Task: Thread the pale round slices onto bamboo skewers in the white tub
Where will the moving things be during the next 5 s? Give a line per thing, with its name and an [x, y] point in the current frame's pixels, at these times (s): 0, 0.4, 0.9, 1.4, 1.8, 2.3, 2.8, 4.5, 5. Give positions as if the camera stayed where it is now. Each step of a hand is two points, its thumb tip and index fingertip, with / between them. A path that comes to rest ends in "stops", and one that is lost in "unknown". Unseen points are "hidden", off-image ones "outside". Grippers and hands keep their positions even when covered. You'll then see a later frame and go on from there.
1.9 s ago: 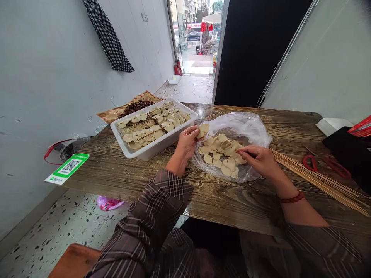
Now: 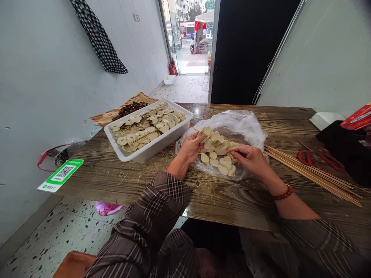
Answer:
bamboo skewer with pale slices: [216, 144] [217, 143] [218, 143] [217, 143] [217, 144] [215, 143] [212, 143] [144, 123] [132, 129]
pale round slice: [205, 133] [206, 131] [205, 133] [203, 134] [202, 134] [200, 135] [198, 134] [133, 128] [124, 131]
left hand: [208, 134]/[209, 132] [207, 132]/[210, 133] [215, 140]/[215, 135] [217, 141]/[215, 139] [218, 142]/[215, 138] [209, 135]/[209, 134] [207, 133]/[207, 132] unknown
right hand: [231, 153]/[227, 153] [231, 152]/[226, 153] [229, 152]/[226, 155] [229, 153]/[225, 154] [228, 154]/[225, 155] [230, 154]/[226, 154] [229, 155]/[224, 156] [152, 116]/[153, 120] [146, 125]/[141, 128]

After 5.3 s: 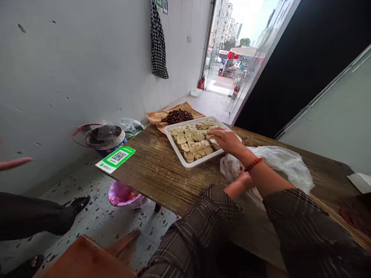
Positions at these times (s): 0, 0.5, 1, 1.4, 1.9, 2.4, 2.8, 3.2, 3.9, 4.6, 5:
thin bamboo skewer: hidden hidden hidden hidden hidden hidden hidden hidden [334, 203] [338, 194] [305, 165]
right hand: [215, 136]/[206, 136] [322, 175]/[311, 168] [327, 200]/[319, 193] [319, 196]/[312, 195] unknown

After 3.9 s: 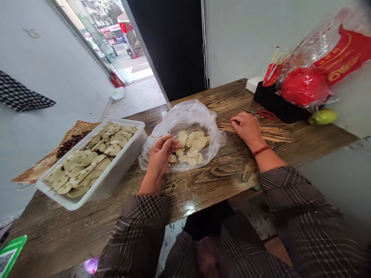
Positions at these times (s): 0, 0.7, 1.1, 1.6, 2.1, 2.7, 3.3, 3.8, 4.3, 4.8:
thin bamboo skewer: [238, 124] [227, 120] [193, 117] [186, 139] [183, 142] [180, 146] [181, 145] [175, 144] [174, 145] [176, 147]
left hand: [173, 140]/[173, 137] [185, 149]/[184, 141] [180, 144]/[184, 144] [166, 140]/[165, 139] [174, 143]/[171, 143] [168, 141]/[164, 142] [172, 141]/[168, 142] [171, 141]/[167, 142] [172, 141]/[168, 142] [174, 143]/[171, 144]
right hand: [233, 121]/[230, 122] [224, 118]/[221, 117] [194, 119]/[189, 120] [189, 141]/[184, 141] [190, 143]/[186, 143] [186, 149]/[181, 150] stops

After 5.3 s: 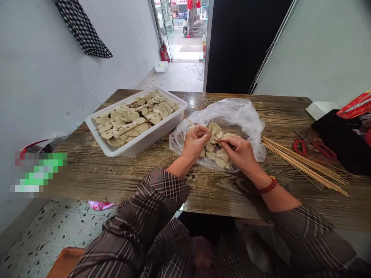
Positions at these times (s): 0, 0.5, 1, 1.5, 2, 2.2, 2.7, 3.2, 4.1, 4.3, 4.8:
thin bamboo skewer: [211, 136] [211, 135] [210, 135] [212, 135] [242, 116] [240, 116] [242, 115] [223, 132] [211, 139] stops
pale round slice: [214, 131] [216, 133] [204, 127] [217, 133] [242, 116] [240, 116] [241, 115] [223, 130] [215, 140] stops
left hand: [213, 135]/[209, 134] [219, 133]/[218, 137] [209, 124]/[208, 128] [220, 133]/[219, 136] [224, 146]/[228, 145] [232, 151]/[236, 148] [233, 144]/[232, 146] [202, 128]/[201, 124] [201, 127]/[196, 125] stops
right hand: [221, 143]/[217, 144] [221, 143]/[217, 144] [222, 143]/[218, 144] [225, 141]/[221, 142] [246, 126]/[241, 127] [245, 126]/[240, 128] [246, 125]/[240, 126] [230, 138]/[226, 139] [225, 146]/[220, 147] stops

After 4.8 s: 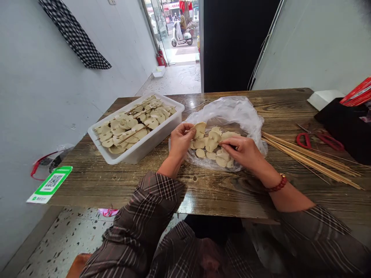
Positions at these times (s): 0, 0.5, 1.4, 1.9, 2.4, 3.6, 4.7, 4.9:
thin bamboo skewer: [210, 138] [208, 139] [209, 138] [209, 137] [208, 137] [207, 135] [232, 113] [234, 109]
pale round slice: [213, 140] [212, 140] [213, 140] [213, 138] [212, 138] [208, 137] [235, 115] [237, 114]
pale round slice: [199, 130] [198, 130] [203, 130] [205, 130] [203, 130] [201, 129] [231, 108] [233, 106]
left hand: [198, 130]/[195, 130] [199, 130]/[194, 129] [203, 136]/[200, 128] [208, 133]/[208, 131] [207, 133]/[206, 131] [206, 129]/[203, 128] [231, 148]/[231, 143] [230, 151]/[230, 146]
right hand: [223, 145]/[218, 147] [222, 146]/[217, 147] [222, 146]/[218, 147] [221, 144]/[217, 146] [219, 145]/[216, 146] [221, 144]/[216, 146] [242, 123]/[235, 127] [243, 122]/[236, 125]

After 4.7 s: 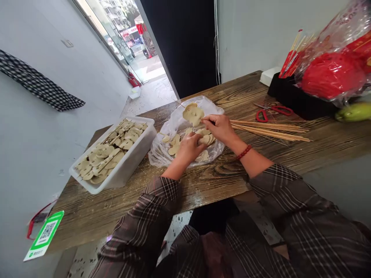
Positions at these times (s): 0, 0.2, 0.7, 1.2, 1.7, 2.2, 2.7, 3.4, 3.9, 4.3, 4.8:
thin bamboo skewer: [192, 115] [191, 112] [194, 110] [187, 125] [183, 142] stops
pale round slice: [196, 117] [196, 115] [198, 113] [191, 128] [190, 144] stops
pale round slice: [190, 112] [190, 110] [191, 109] [184, 123] [183, 143] stops
pale round slice: hidden hidden hidden [174, 138] [160, 139] [158, 138] [162, 138] [161, 141] [163, 141] [165, 140] [170, 140]
left hand: [205, 145]/[204, 141] [206, 147]/[204, 143] [198, 142]/[199, 144] [172, 139]/[169, 138] [159, 139]/[156, 140] [158, 139]/[155, 140] [163, 140]/[160, 140] [160, 139]/[158, 141] [163, 139]/[161, 141] [163, 141]/[162, 141] [169, 142]/[166, 137]
right hand: [203, 121]/[200, 126] [203, 120]/[200, 124] [204, 119]/[201, 123] [198, 130]/[197, 134] [197, 144]/[199, 149] stops

